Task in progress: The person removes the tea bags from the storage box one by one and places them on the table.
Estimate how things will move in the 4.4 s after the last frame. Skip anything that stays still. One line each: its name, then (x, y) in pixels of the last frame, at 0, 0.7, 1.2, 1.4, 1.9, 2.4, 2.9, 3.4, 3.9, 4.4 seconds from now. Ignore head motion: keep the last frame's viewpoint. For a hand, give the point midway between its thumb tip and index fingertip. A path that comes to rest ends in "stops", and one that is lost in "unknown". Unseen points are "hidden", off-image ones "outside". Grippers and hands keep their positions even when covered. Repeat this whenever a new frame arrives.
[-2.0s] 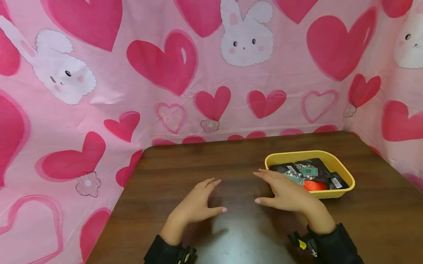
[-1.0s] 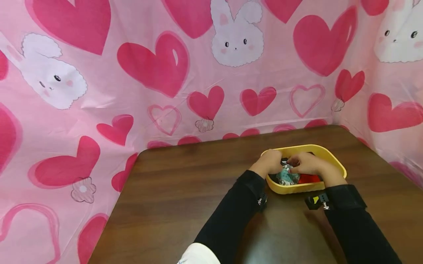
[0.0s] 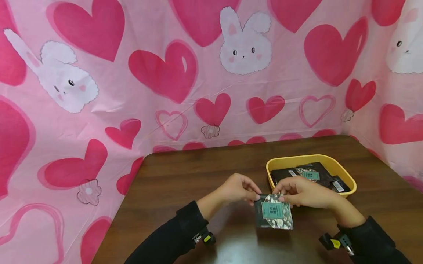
teal-label floral tea bag: (274, 212) (264, 247) (263, 247) (263, 247) (263, 247) (263, 247) (263, 247) (263, 247) hidden hidden
green-label patterned tea bag: (284, 175) (284, 175) (284, 175) (284, 175) (284, 172) (284, 169) (284, 166) (265, 210) (261, 240) (260, 240)
left hand: (258, 199) (245, 238) (248, 206) (263, 177) (288, 183) (284, 180) (280, 159) (257, 200) (248, 231) (247, 229)
right hand: (276, 200) (265, 235) (269, 210) (284, 176) (293, 183) (293, 179) (290, 163) (273, 200) (272, 232) (270, 230)

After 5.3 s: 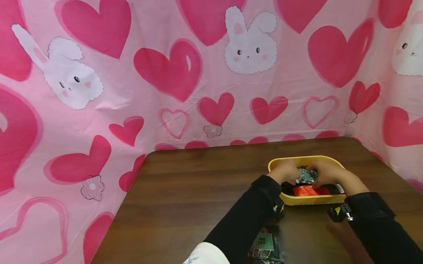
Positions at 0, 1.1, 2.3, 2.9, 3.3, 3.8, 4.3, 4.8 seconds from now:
teal-label floral tea bag: (306, 176) (277, 194) (266, 240) (266, 240) (266, 240) (266, 240) (266, 240) hidden
teal-label floral tea bag: (290, 176) (290, 176) (290, 176) (292, 176) (291, 181) (296, 172) (277, 191) (263, 238)
left hand: (296, 178) (264, 195) (259, 209) (282, 181) (282, 186) (281, 176) (261, 197) (249, 249)
right hand: (309, 182) (276, 197) (280, 200) (288, 181) (290, 184) (295, 176) (279, 195) (271, 246)

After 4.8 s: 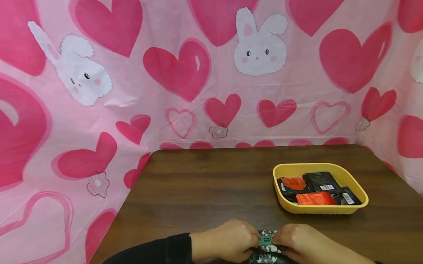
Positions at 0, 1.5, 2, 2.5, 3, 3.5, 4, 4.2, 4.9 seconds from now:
orange and black tea bag: (293, 183) (298, 184) (299, 180) (302, 179) (291, 186) (270, 228) (268, 244) (266, 246) (266, 242)
left hand: (252, 254) (292, 181) unknown
right hand: (274, 252) (302, 186) (300, 181) (308, 173) (301, 184) (280, 224) (276, 245) (275, 247) (301, 187)

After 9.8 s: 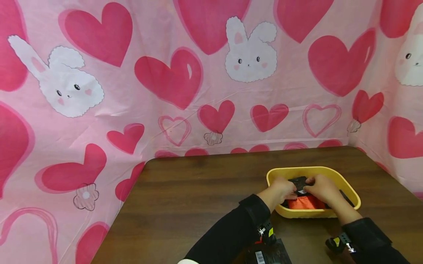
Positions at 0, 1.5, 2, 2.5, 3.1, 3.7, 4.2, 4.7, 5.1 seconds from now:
black tea bag with barcode: (300, 186) (267, 250) (268, 249) (265, 229) stops
salmon-label dark tea bag: hidden (303, 186) (303, 186) (303, 186) (303, 186) (300, 185) (291, 190) (275, 228) (270, 251)
left hand: (294, 189) outside (255, 262) (265, 204) (288, 179) (290, 179) (275, 186) (254, 227) (248, 253)
right hand: (306, 187) (276, 249) (276, 251) (296, 191) (311, 184) (311, 182) (305, 186) (287, 220) (281, 248)

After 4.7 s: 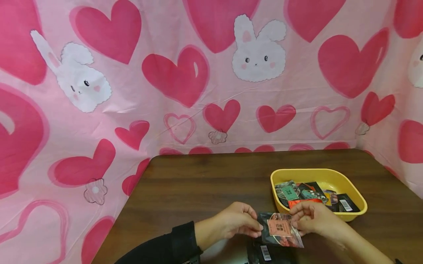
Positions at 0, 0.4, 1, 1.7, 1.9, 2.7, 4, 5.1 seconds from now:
salmon-label dark tea bag: (280, 230) (274, 252) (275, 254) (278, 255) stops
green-label patterned tea bag: (288, 192) (288, 192) (288, 192) (288, 192) (288, 192) (300, 185) (274, 249) (272, 236)
left hand: (257, 227) (251, 252) (252, 254) (281, 187) (294, 181) unknown
right hand: (291, 222) (285, 249) (286, 253) (313, 188) (304, 187) (302, 181) (282, 245) (323, 186)

